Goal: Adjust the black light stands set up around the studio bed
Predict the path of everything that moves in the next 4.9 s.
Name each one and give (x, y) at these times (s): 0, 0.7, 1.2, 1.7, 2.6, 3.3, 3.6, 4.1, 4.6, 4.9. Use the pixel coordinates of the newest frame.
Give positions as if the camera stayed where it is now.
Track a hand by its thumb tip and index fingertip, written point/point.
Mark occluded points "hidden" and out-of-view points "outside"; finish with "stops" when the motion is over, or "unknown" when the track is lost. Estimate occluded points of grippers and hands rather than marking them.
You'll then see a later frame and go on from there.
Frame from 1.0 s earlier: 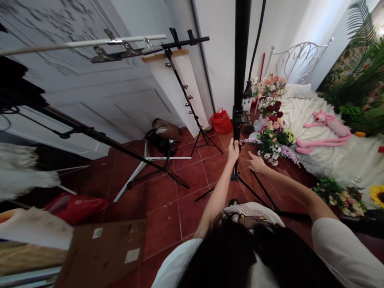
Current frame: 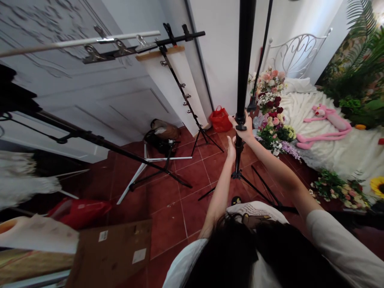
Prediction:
black light stand with round reflector lamp: (241, 122) (241, 131) (240, 134) stops
right hand: (227, 117)/(231, 116) (235, 141)/(238, 135) (247, 153)/(245, 144) (246, 144)/(242, 140) (245, 140)/(246, 145) (245, 135)/(248, 140) (246, 140)/(246, 142) (246, 139)/(246, 143) unknown

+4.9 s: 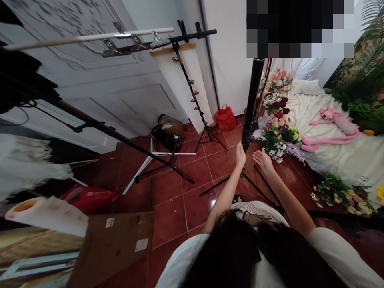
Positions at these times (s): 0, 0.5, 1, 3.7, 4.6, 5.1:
black light stand with boxy lamp head: (357, 221) (357, 221) outside outside outside outside
left hand: (240, 142)/(244, 141) (272, 170)/(272, 170) (357, 205)/(360, 218) (371, 220)/(355, 224) (368, 220)/(355, 226) (365, 220)/(354, 226)
right hand: (257, 151)/(259, 152) (297, 188)/(301, 189) (336, 226)/(342, 226) outside unknown

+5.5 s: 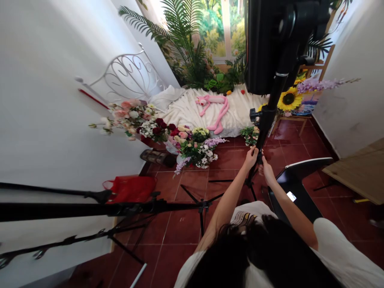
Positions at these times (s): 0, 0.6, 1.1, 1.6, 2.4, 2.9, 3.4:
left hand: (257, 148)/(262, 152) (256, 145)/(262, 151) (252, 141)/(262, 150) unknown
right hand: (263, 153)/(264, 168) (260, 157)/(264, 170) (259, 163)/(269, 170) (255, 158)/(265, 167) stops

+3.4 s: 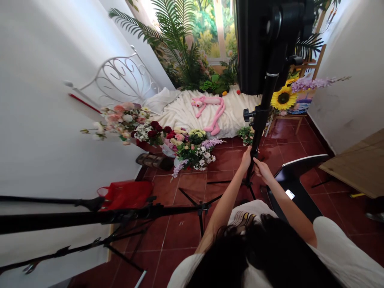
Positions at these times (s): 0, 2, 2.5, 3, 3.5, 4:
black light stand with round reflector lamp: (129, 214) (115, 208) (116, 207) (114, 209) (118, 208) (119, 206)
black light stand with boxy lamp head: (260, 119) (209, 191) stops
left hand: (250, 144)/(256, 150) (135, 214)/(150, 205) stops
right hand: (253, 158)/(259, 168) (137, 206)/(133, 201) (157, 199)/(149, 197) (154, 195)/(153, 196) (155, 194)/(150, 197) (162, 194)/(154, 197)

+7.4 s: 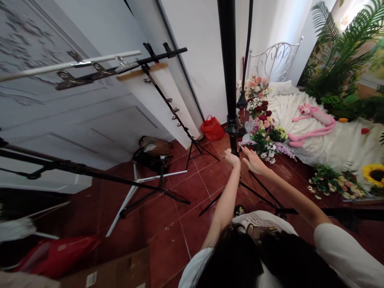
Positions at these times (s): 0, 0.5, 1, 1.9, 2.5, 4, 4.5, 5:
black light stand with round reflector lamp: (232, 126) (232, 126) (231, 126) (232, 127) (232, 127) (221, 120) stops
black light stand with boxy lamp head: (351, 214) (351, 214) (351, 214) (351, 214) (351, 214) (351, 214) outside outside
left hand: (224, 150)/(235, 151) (225, 150)/(235, 151) (225, 149)/(235, 151) (225, 150)/(236, 150) (224, 149)/(236, 151) (309, 176)/(315, 185) (356, 196)/(353, 214) (358, 197)/(356, 213)
right hand: (243, 159)/(240, 149) (241, 147)/(238, 146) (236, 144)/(240, 143) (242, 147)/(244, 147) (236, 144)/(242, 147) (319, 212)/(318, 213) (341, 221)/(337, 220) (346, 223)/(341, 227)

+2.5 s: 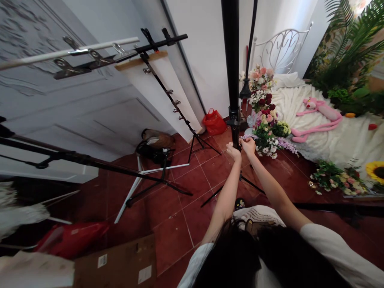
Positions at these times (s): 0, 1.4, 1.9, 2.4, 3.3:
black light stand with round reflector lamp: (234, 120) (222, 112) stops
black light stand with boxy lamp head: (351, 210) (351, 210) outside outside outside
left hand: (225, 143)/(237, 145) (311, 171)/(316, 180) (359, 193)/(354, 209) (361, 193)/(358, 209) (368, 190)/(366, 209)
right hand: (238, 138)/(244, 141) (319, 207)/(318, 208) (342, 217)/(337, 215) (346, 218)/(341, 222) (345, 216)/(341, 226)

